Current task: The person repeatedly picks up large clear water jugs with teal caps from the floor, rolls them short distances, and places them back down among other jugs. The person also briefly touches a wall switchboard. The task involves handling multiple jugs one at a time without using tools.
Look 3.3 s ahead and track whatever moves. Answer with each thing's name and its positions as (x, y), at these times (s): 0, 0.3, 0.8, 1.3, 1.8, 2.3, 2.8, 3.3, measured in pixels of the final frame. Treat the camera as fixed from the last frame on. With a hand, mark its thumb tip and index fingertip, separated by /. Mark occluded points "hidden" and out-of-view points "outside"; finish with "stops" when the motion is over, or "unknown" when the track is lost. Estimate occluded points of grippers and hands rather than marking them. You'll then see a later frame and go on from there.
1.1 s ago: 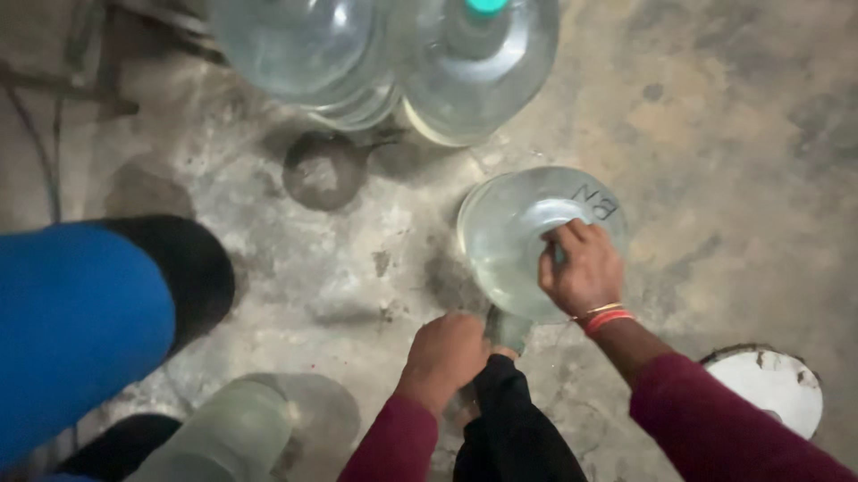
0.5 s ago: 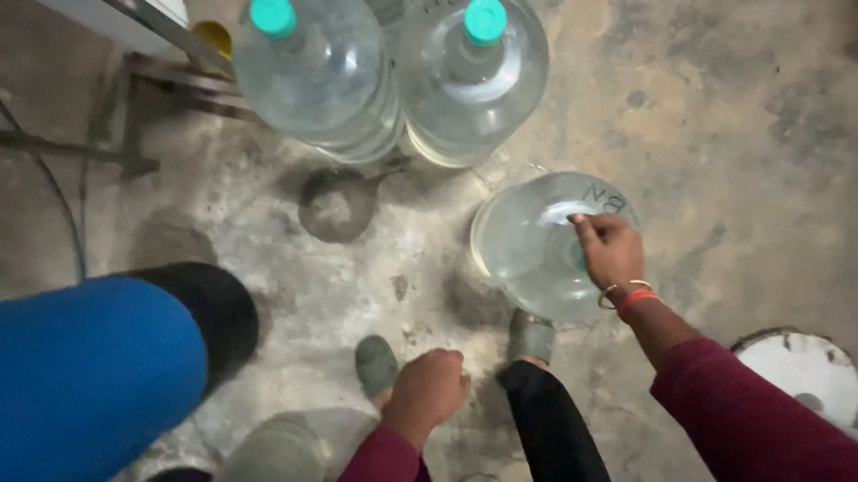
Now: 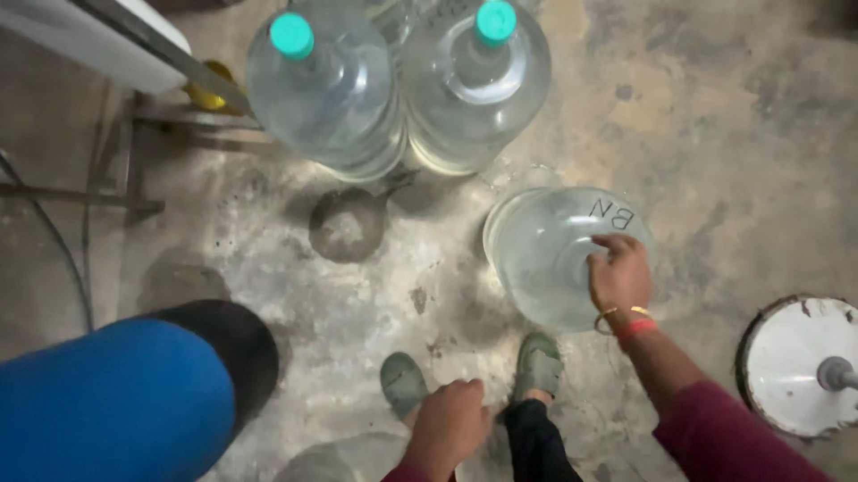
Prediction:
large clear water jug with teal cap, marked BN: (566, 258) (554, 280) (502, 290) (426, 273) (364, 252) (362, 254) (347, 272) (280, 274)
left hand: (482, 408)/(475, 402) (507, 409)/(500, 400) (486, 360)/(490, 374) (412, 308)/(441, 322) (356, 233)/(355, 242) (329, 274)/(351, 244) (316, 294)/(312, 291) (272, 312)/(259, 312)
right hand: (594, 255)/(599, 244) (564, 328)/(563, 328) (514, 391)/(540, 378) (445, 315)/(456, 304) (362, 286)/(350, 269) (454, 376)/(433, 318) (425, 381)/(410, 322) (443, 382)/(429, 325)

